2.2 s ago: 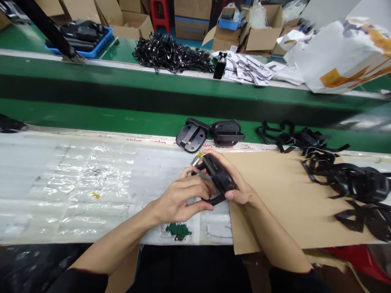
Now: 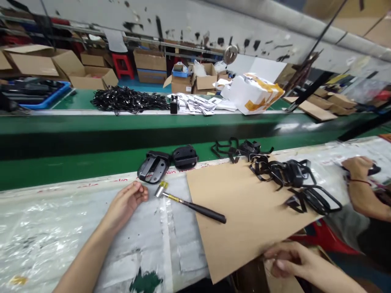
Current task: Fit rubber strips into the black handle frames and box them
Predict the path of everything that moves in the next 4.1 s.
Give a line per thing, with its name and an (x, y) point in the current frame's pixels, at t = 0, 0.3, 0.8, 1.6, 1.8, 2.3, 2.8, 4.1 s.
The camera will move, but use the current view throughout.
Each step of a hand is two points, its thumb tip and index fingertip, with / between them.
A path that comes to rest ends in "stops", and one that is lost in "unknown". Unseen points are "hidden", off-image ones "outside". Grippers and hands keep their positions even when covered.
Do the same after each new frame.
black oval handle frame: (185, 156) (185, 156) (185, 156) (146, 174) (152, 177) (162, 178) (164, 178) (176, 187)
black U-shaped strip: hidden hidden (214, 142) (158, 163) (167, 167) (162, 174) (155, 175) (150, 193)
left hand: (143, 183)/(141, 191) (146, 185)/(144, 193) (179, 174)/(179, 171) (144, 170)/(152, 175) (151, 181)/(148, 181) (142, 173)/(159, 182) (145, 172)/(154, 177) (149, 175)/(157, 184)
right hand: (271, 256)/(274, 266) (230, 171)/(230, 176) (216, 145)/(217, 149) (162, 178)/(167, 180) (175, 165)/(179, 173) (170, 187)/(160, 184) (171, 194)/(158, 196) (158, 202)/(167, 165)

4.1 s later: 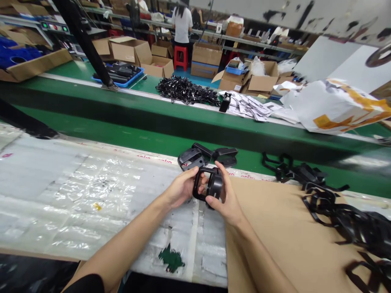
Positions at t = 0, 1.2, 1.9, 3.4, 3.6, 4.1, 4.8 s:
black oval handle frame: (214, 186) (217, 186) (217, 186) (216, 187) (202, 193) (209, 193) (216, 191)
black U-shaped strip: (197, 184) (199, 184) (199, 184) (202, 182) (192, 187) (198, 193) (199, 188)
left hand: (202, 168)/(203, 177) (205, 175)/(207, 172) (207, 174)/(205, 173) (206, 173)/(206, 179) (202, 168)/(194, 183) (208, 178)/(193, 187) (204, 177)/(200, 185)
right hand: (206, 196)/(215, 163) (206, 193)/(217, 164) (207, 197)/(218, 164) (205, 203)/(223, 161) (189, 215)/(208, 168) (200, 211)/(208, 172) (230, 188)/(208, 172)

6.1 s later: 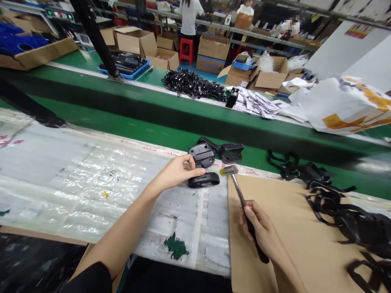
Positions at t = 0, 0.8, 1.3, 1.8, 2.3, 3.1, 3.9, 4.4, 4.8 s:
black oval handle frame: (204, 180) (207, 179) (207, 177) (206, 178) (204, 178) (218, 180) (203, 171) (206, 182) (204, 183)
small mallet with black grip: (244, 207) (221, 210) (228, 206) (221, 212) (224, 216) (233, 185) (235, 203) (219, 219) (232, 219)
left hand: (205, 170)/(194, 169) (207, 166)/(194, 176) (206, 163)/(193, 174) (203, 163)/(193, 176) (202, 160)/(192, 172) (206, 156)/(202, 172) (198, 155)/(191, 169) (203, 165)/(193, 177) unknown
right hand: (245, 204)/(241, 210) (223, 217)/(216, 215) (233, 219)/(224, 222) (226, 222)/(215, 227) (226, 225)/(218, 237) (216, 198)/(223, 203) (233, 210)/(224, 207) (223, 228)/(214, 227) (239, 233)/(225, 246)

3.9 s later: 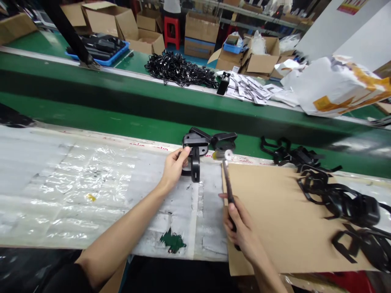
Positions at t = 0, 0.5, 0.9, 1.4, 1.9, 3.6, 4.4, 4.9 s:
black oval handle frame: (195, 164) (200, 174) (197, 176) (194, 178) (192, 177) (224, 180) (219, 183) (232, 200)
black U-shaped strip: (186, 169) (189, 172) (186, 172) (183, 173) (181, 170) (200, 179) (203, 183) (204, 195)
small mallet with black grip: (230, 194) (214, 210) (224, 210) (218, 210) (208, 215) hidden (226, 187) (226, 187)
left hand: (189, 148)/(182, 163) (194, 158)/(186, 171) unknown
right hand: (228, 200)/(219, 198) (218, 218)/(210, 218) (234, 223)/(222, 236) (226, 221)/(215, 241) (218, 225)/(207, 243) (222, 209)/(226, 156) (226, 196)/(242, 163) (228, 226)/(237, 174)

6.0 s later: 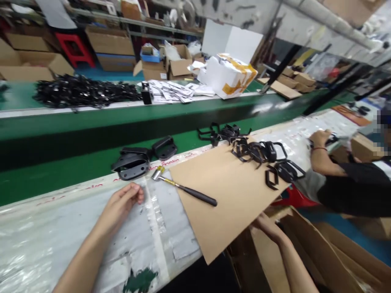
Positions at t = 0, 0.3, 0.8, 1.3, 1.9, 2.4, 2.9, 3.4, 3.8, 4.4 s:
black oval handle frame: (164, 148) (164, 148) (165, 147) (146, 163) (154, 186) (155, 193) (158, 190) (156, 189) (143, 183) (154, 180)
black U-shaped strip: (205, 134) (205, 134) (203, 133) (187, 149) (155, 166) (153, 174) (151, 181) (149, 186) (120, 194) (127, 195)
left hand: (143, 185)/(140, 192) (148, 184)/(147, 196) (170, 143)/(167, 139) (133, 163)/(141, 162) (138, 181)/(150, 174) (145, 183)/(155, 184) (147, 186)/(155, 179) (139, 181)/(153, 174) (115, 174)/(139, 171) (121, 177)/(135, 181)
right hand: (246, 212)/(248, 212) (255, 230)/(253, 224) (201, 136)/(203, 133) (191, 135)/(185, 142) (153, 168)/(151, 162) (156, 168)/(152, 170) (156, 170)/(149, 171) (155, 172)/(141, 171) (143, 193)/(142, 158) (139, 195)/(138, 161)

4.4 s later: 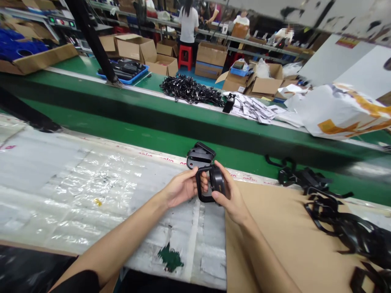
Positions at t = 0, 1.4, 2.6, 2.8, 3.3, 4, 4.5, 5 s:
black oval handle frame: (218, 184) (214, 183) (216, 184) (217, 183) (220, 183) (213, 184) (216, 180) (207, 195)
black U-shaped strip: (200, 185) (200, 181) (196, 183) (197, 181) (199, 182) (194, 184) (196, 177) (191, 180)
left hand: (199, 167)/(205, 176) (209, 178)/(208, 175) (198, 163)/(200, 183) (199, 163)/(199, 184) (198, 163)/(202, 178) (197, 163)/(193, 179) (194, 160)/(197, 184) (194, 166)/(188, 185)
right hand: (211, 191)/(215, 161) (205, 193)/(217, 162) (208, 195)/(214, 162) (210, 193)/(216, 161) (211, 193)/(218, 159) (203, 199)/(214, 161) (205, 195)/(217, 158) (194, 213)/(213, 167)

